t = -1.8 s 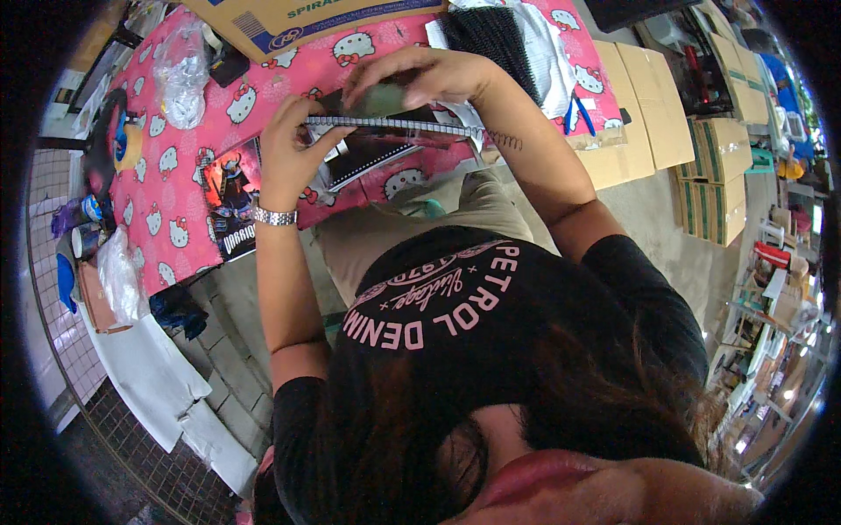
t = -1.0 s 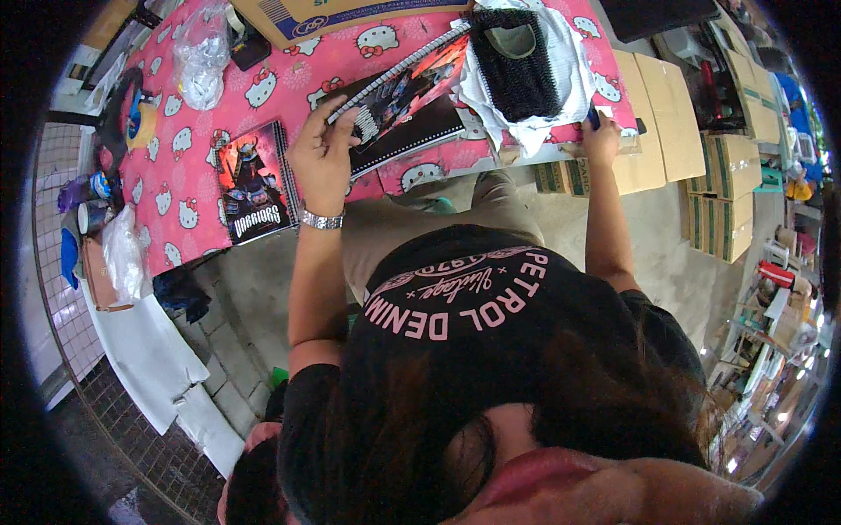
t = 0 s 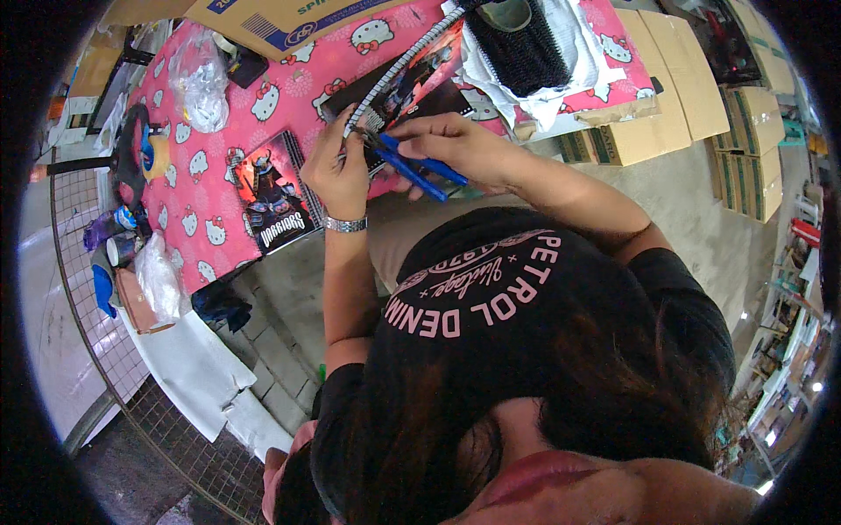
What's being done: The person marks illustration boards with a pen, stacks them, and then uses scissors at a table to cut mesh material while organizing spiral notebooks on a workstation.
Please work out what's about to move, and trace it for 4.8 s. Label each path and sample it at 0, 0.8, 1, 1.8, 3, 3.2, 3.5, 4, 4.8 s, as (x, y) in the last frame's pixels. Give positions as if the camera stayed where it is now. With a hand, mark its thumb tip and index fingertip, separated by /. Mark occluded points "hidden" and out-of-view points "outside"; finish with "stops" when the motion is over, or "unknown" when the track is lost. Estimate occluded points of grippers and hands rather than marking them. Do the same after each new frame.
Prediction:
Warriors spiral notebook: (407, 79) (289, 184) (282, 183) (297, 174) stops
Warriors spiral notebook: (434, 102) (434, 102) (434, 102) (434, 102) (408, 99) (403, 99) (404, 98) (406, 92) (384, 110)
green rubber pad: (506, 13) hidden hidden hidden hidden hidden hidden hidden (439, 31)
blue-handled pliers: (405, 160) (613, 93) stops
black spiral coil: hidden hidden hidden hidden (464, 98) (461, 104) (461, 106) (457, 102) (488, 106)
left hand: (351, 127)/(346, 107) (271, 170)/(251, 149) (271, 184)/(246, 170) (400, 131)/(390, 105) (419, 100)/(406, 86) (418, 102)/(405, 90) (420, 102)/(406, 90) (431, 99)/(422, 82) (399, 113)/(374, 97)
right hand: (407, 158)/(385, 140) (586, 24)/(593, 15) (543, 22)/(553, 19) (571, 0)/outside (464, 89)/(446, 77) (465, 99)/(447, 90) (463, 99)/(448, 85) (464, 104)/(447, 75) (459, 43)/(443, 29)

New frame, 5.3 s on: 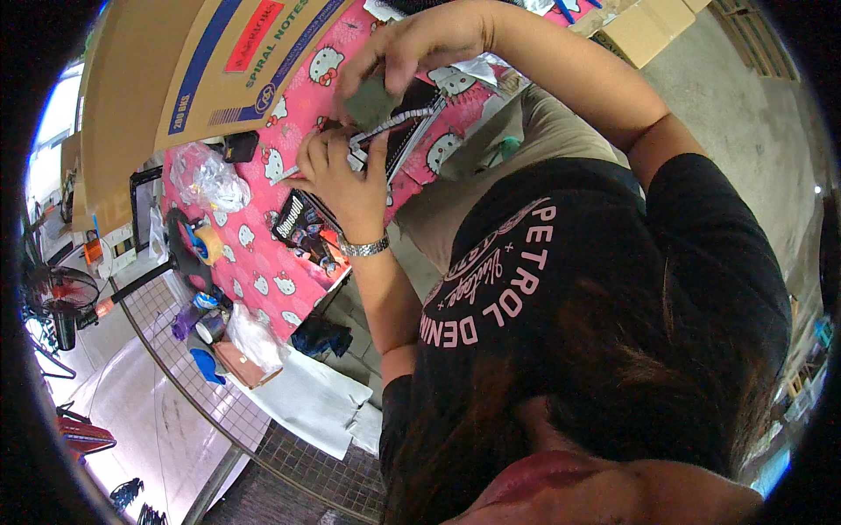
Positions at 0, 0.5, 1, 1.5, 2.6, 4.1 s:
Warriors spiral notebook: (365, 138) (360, 143) (359, 143) (365, 144) (369, 112) (349, 100)
green rubber pad: (371, 102) (369, 111) (331, 121) (325, 141) hidden hidden
blue-handled pliers: (568, 8) (568, 8) (568, 8) (568, 8) (568, 8) (352, 178)
black spiral coil: (449, 89) (440, 97) (435, 106) (393, 125) (338, 109) (327, 99)
left hand: (383, 136)/(349, 132) (386, 140)/(343, 135) (365, 148)/(322, 148) (344, 157)/(307, 160) (309, 159)/(299, 156) (315, 167)/(304, 160)
right hand: (380, 102)/(354, 105) (371, 116)/(345, 123) (330, 118)/(307, 125) (338, 135)/(312, 138) outside (377, 174)/(351, 152)

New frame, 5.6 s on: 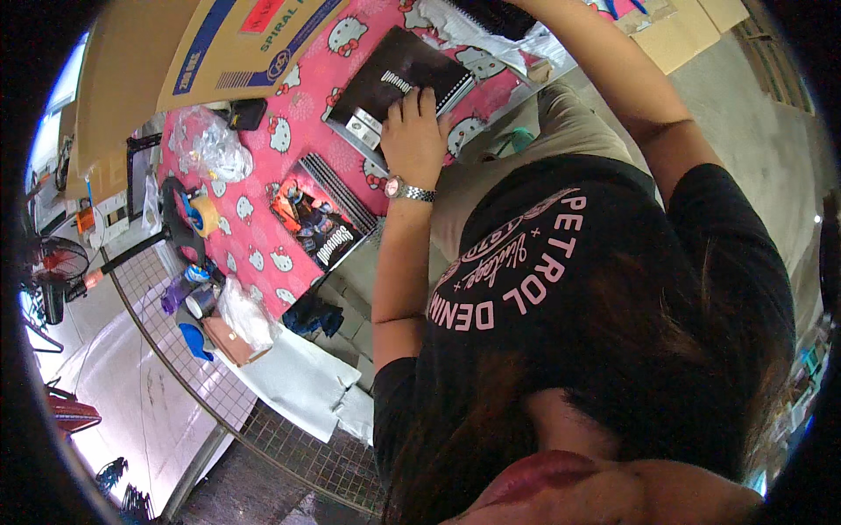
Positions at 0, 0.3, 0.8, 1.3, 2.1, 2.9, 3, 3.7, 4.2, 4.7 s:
Warriors spiral notebook: (398, 92) (393, 82) (408, 90) (402, 106) (408, 103) (398, 119) (398, 116) (391, 119) (389, 122) (404, 112)
green rubber pad: hidden hidden hidden hidden hidden (416, 75) (410, 85) (394, 96) (367, 105) (378, 101)
black spiral coil: hidden (470, 32) (447, 63) (455, 81) (436, 94) (486, 70) (486, 69) (486, 88) (459, 94) (458, 90)
left hand: (444, 115)/(425, 91) (403, 138)/(396, 116) (401, 97)/(390, 85) (409, 110)/(392, 99) (427, 105)/(405, 87) (408, 121)/(376, 119) (411, 117)/(379, 115) (409, 122)/(366, 115) (378, 134)/(337, 135) (399, 121)/(359, 119)
right hand: outside (455, 48)/(432, 26) (443, 70)/(410, 49) (455, 70)/(435, 67) (439, 104)/(408, 72) (437, 84)/(407, 88) (436, 84)/(391, 86) (415, 94)/(382, 94) (376, 96)/(350, 108) (397, 96)/(360, 101)

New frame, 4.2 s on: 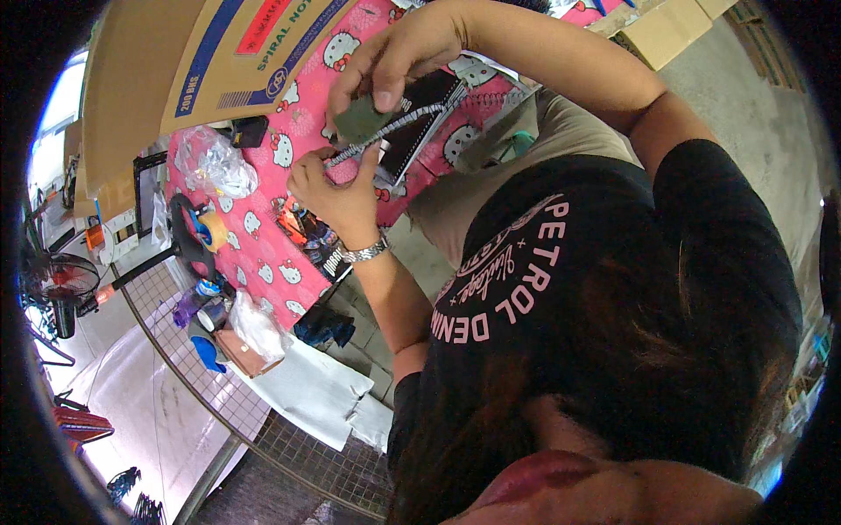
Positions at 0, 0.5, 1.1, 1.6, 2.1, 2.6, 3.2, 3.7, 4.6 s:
Warriors spiral notebook: (377, 138) (385, 131) (388, 123) (389, 116) (371, 86) (379, 82) (390, 62) (390, 56) (327, 250)
blue-handled pliers: (602, 7) (602, 7) (602, 7) (601, 6) (601, 5) (459, 15) (376, 147) (373, 146) hidden
black spiral coil: (449, 104) (449, 99) (412, 110) (399, 104) (336, 83) (349, 80) (362, 65) (361, 64) (329, 231)
left hand: (375, 147)/(335, 150) (394, 133)/(355, 134) (361, 141)/(332, 141) (344, 140)/(324, 139) (326, 144)/(317, 138) (346, 140)/(334, 135) (355, 137)/(341, 124) (354, 138)/(340, 125) (278, 199)/(274, 194)
right hand: (368, 112)/(344, 123) (389, 109)/(355, 116) (354, 102)/(325, 112) (374, 110)/(369, 105) outside (460, 40)/(444, 9) (392, 160)/(364, 139) (395, 156)/(364, 139) outside

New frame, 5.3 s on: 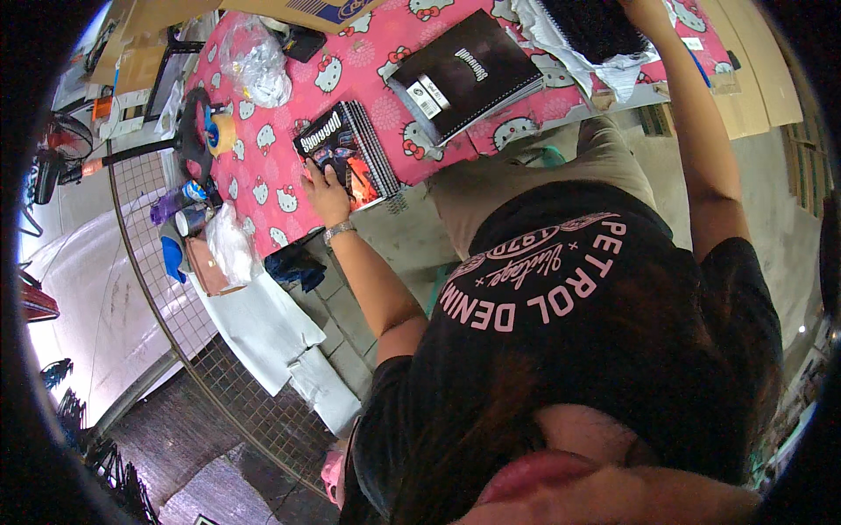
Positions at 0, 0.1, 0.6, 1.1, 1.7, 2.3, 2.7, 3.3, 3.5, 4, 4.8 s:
Warriors spiral notebook: (465, 76) (465, 76) (465, 76) (440, 70) (438, 85) (434, 82) (429, 74) (438, 69) (436, 71) (447, 62) (452, 74)
green rubber pad: hidden hidden outside outside outside outside outside outside outside outside (509, 53)
black spiral coil: hidden hidden hidden hidden (526, 39) (536, 35) (533, 25) (535, 48) (575, 69) (572, 85) (575, 88)
left hand: (328, 165)/(306, 157) (329, 165)/(307, 157) (503, 104)/(477, 72) (473, 81)/(472, 58) (478, 73)/(464, 60) (472, 63)/(458, 48) (503, 51)/(509, 21) (499, 56)/(506, 36) (480, 62)/(468, 43) (512, 74)/(491, 55) (510, 90)/(478, 61)
right hand: outside outside outside outside (532, 35)/(508, 24) (551, 42)/(526, 26) (543, 40)/(527, 22) (532, 37)/(511, 20) (534, 16)/(520, 2) outside (541, 68)/(503, 41)

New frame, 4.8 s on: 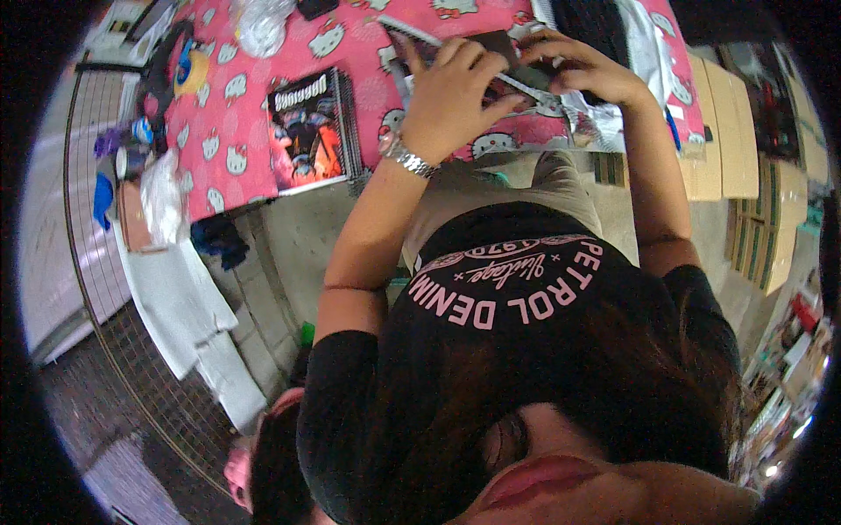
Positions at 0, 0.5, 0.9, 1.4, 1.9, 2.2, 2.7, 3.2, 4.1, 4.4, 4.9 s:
Warriors spiral notebook: (467, 72) (458, 72) (463, 71) (480, 79) (473, 77) (470, 80) (470, 71) (470, 53) (479, 47) (303, 69) (292, 136)
green rubber pad: (532, 71) (542, 64) (502, 49) (527, 54) (475, 49) (482, 30) (542, 2) hidden hidden hidden hidden
blue-handled pliers: (671, 127) (671, 127) (671, 127) (671, 127) hidden hidden hidden (666, 130) (443, 91) hidden hidden
black spiral coil: (576, 121) (573, 114) (557, 116) (555, 115) (518, 93) (518, 94) (456, 49) (451, 26) (450, 28) (343, 72) (322, 128)
left hand: (518, 103)/(498, 68) (507, 102)/(488, 61) (469, 80)/(447, 44) (484, 85)/(459, 52) (429, 67)/(417, 40) (424, 61)/(415, 37) (410, 51)/(399, 33) (398, 62)/(390, 56) (405, 68)/(402, 57) (259, 134)/(259, 129) (267, 181)/(258, 179)
right hand: (554, 94)/(523, 59) (550, 82)/(516, 64) (512, 51)/(476, 36) (526, 69)/(488, 49) (489, 63)/(462, 56) (486, 41)/(449, 27) (536, 15)/outside (657, 121)/(668, 116) (434, 121)/(425, 98) (637, 74)/(644, 58) (654, 47)/(655, 42)

